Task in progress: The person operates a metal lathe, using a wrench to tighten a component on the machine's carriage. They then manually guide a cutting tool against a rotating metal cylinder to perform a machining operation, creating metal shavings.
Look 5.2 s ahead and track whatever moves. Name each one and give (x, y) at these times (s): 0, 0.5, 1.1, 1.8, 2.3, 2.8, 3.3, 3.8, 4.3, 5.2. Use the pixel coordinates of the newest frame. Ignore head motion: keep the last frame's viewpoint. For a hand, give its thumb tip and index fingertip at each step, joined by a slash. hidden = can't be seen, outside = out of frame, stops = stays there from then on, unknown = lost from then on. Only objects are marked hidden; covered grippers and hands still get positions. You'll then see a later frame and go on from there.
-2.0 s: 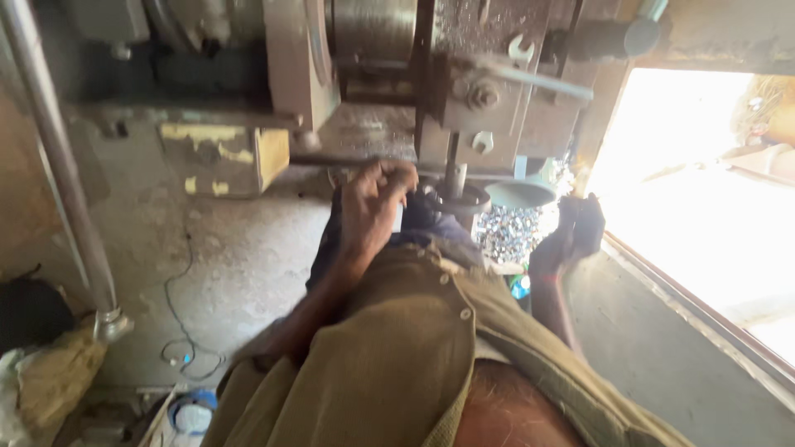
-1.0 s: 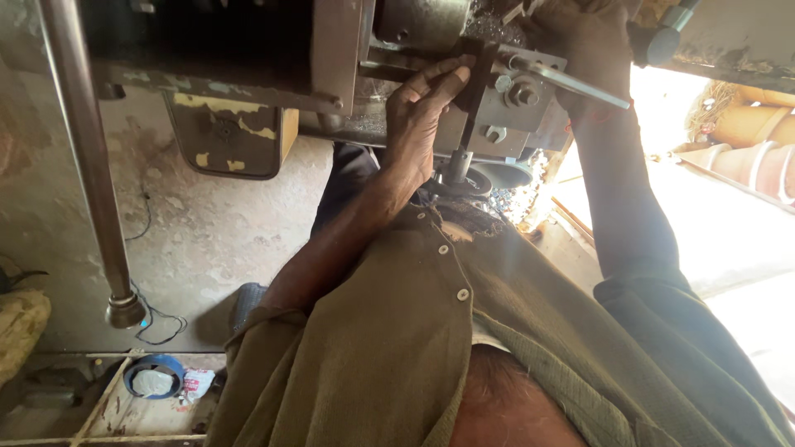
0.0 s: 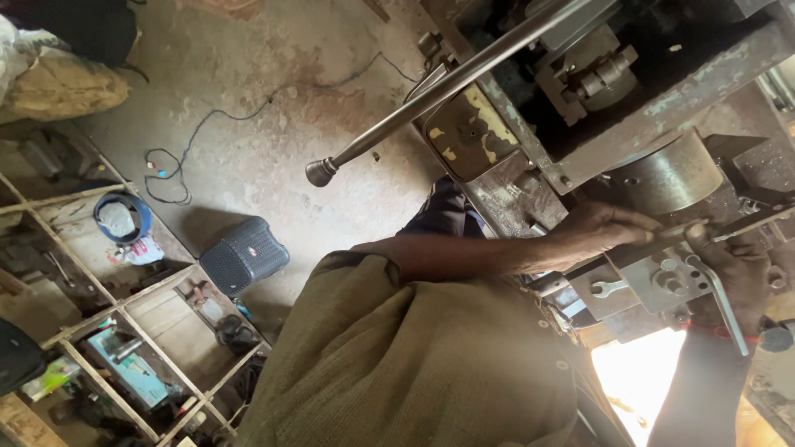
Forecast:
left hand: (647, 240)/(657, 233) (654, 236)/(659, 230) (663, 243)/(666, 237) (635, 235)/(641, 229) (644, 242)/(653, 235) (639, 244)/(656, 233) (636, 248)/(661, 239) (640, 248)/(656, 238) (640, 261)/(673, 236) (626, 270)/(679, 233)
right hand: (694, 230)/(699, 227) (693, 228)/(699, 221) (702, 236)/(713, 227) (675, 220)/(679, 211) (695, 245)/(694, 237) (703, 243)/(702, 239) (701, 246)/(702, 238) (697, 247)/(703, 241) (698, 244)/(703, 237) (790, 330)/(781, 325)

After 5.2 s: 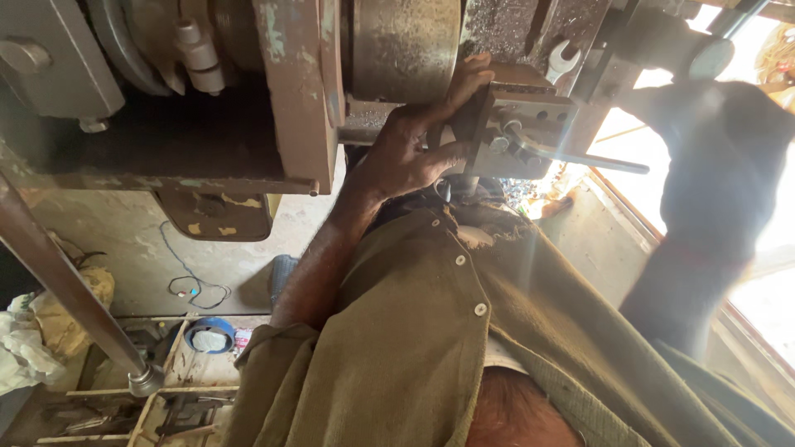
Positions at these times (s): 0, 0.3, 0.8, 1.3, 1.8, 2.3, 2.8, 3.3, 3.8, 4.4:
L-shaped steel hex key: (581, 159) (579, 161) (511, 177) (503, 142) (560, 137) (479, 167) (558, 104) (568, 143) (551, 153) (594, 151)
right hand: (641, 121)/(636, 113) (618, 193)/(634, 185) (491, 237)/(476, 221) (408, 181)/(391, 150) (602, 136)/(607, 128) (417, 206)/(412, 183) (623, 28)/(618, 21) (554, 153)/(600, 142) (525, 159)/(572, 154) (686, 159)/(630, 150)

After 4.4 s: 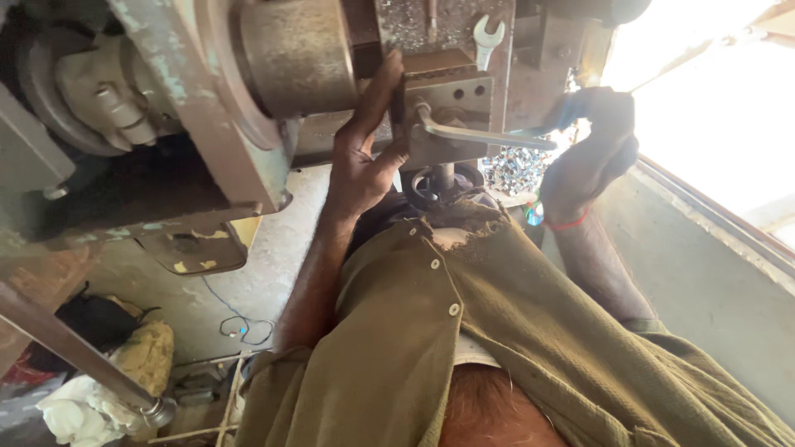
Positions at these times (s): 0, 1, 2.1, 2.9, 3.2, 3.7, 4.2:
small metal sleeve ring: hidden hidden hidden (428, 197) (480, 172) outside outside
left hand: (419, 146)/(394, 74) (321, 86)/(307, 77) (343, 49)/(337, 34) (425, 202)/(364, 176) (407, 181)/(375, 149) (460, 150)/(388, 59) (457, 145)/(389, 46)
right hand: (615, 111)/(568, 115) (545, 179)/(550, 173) (542, 176)/(543, 175) (434, 204)/(438, 170) (474, 174)/(480, 155) (519, 6)/outside outside

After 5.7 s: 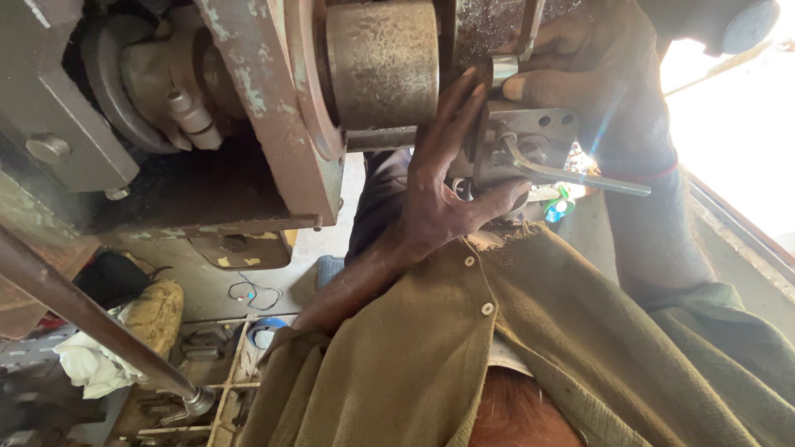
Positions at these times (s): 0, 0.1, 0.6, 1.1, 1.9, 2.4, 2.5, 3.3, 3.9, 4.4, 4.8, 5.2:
L-shaped steel hex key: (578, 178) (578, 178) (578, 178) (578, 178) (578, 178) (578, 181) (585, 152) (575, 145) (543, 173) (533, 175) (569, 186) (569, 186)
small metal sleeve ring: (503, 70) (503, 69) (504, 67) (548, 23) (540, 35) stops
left hand: (521, 195)/(476, 96) (522, 196)/(477, 96) (520, 193)/(477, 96) (497, 202)/(470, 98) (474, 181)/(474, 106) (474, 177)/(477, 97) (476, 178)/(476, 100) (478, 178)/(479, 101) (482, 174)/(477, 93) (482, 172)/(481, 92) (479, 176)/(464, 118) (460, 181)/(465, 135)
right hand: (514, 88)/(515, 51) (515, 88)/(515, 51) (516, 86)/(514, 59) (565, 50)/(569, 23) (666, 151)/(652, 152) (668, 150)/(635, 154) (696, 95)/(653, 105) (734, 66)/(649, 81) (571, 169)/(587, 174) (544, 172)/(567, 167) (644, 102)/(623, 84) (550, 49)/(549, 15)

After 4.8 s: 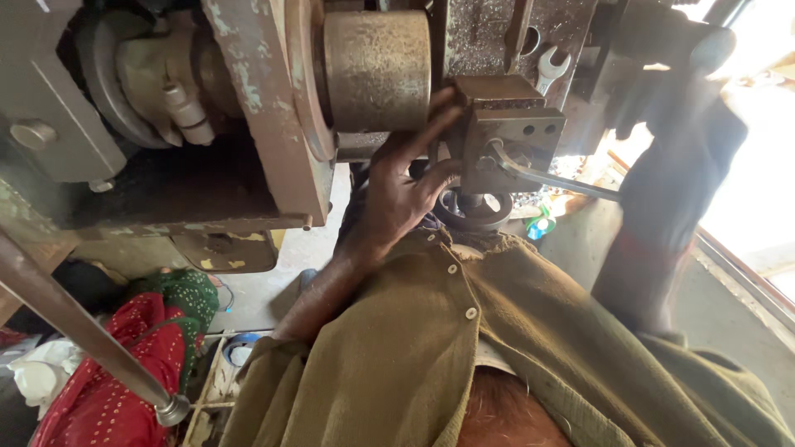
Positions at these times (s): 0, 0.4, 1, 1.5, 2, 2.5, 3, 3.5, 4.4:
small metal sleeve ring: (528, 41) (526, 38) (490, 75) (484, 80) (490, 76) (488, 78) (488, 77) (490, 64) (494, 65)
left hand: (469, 173)/(456, 116) (451, 179)/(456, 132) (454, 192)/(456, 118) (468, 183)/(457, 112) (467, 166)/(462, 106) (443, 170)/(463, 106) (459, 156)/(462, 104) (458, 171)/(460, 105) (464, 184)/(461, 106)
right hand: (622, 100)/(603, 84) (535, 54)/(535, 22) (500, 89)/(499, 49) (492, 93)/outside (501, 95)/(495, 62) (501, 95)/(494, 63) (501, 94)/(493, 61) (505, 81)/(520, 54) (647, 180)/(602, 149)

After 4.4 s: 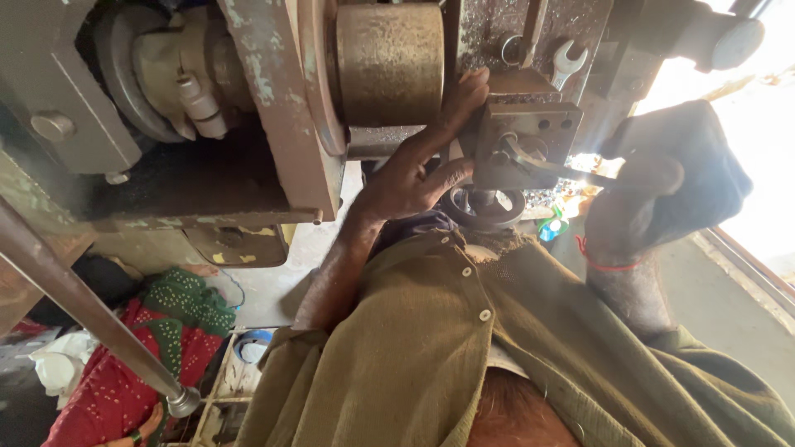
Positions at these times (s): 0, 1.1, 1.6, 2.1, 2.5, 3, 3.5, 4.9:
L-shaped steel hex key: (574, 174) (565, 171) (570, 176) (574, 170) (566, 139) (556, 122) (557, 125) (556, 184)
right hand: (673, 163)/(623, 137) (677, 202)/(617, 158) (683, 220)/(624, 177) (671, 177)/(619, 146) (676, 73)/(631, 60) (688, 32)/(642, 26) (663, 46)/(632, 39) (688, 31)/(672, 22)

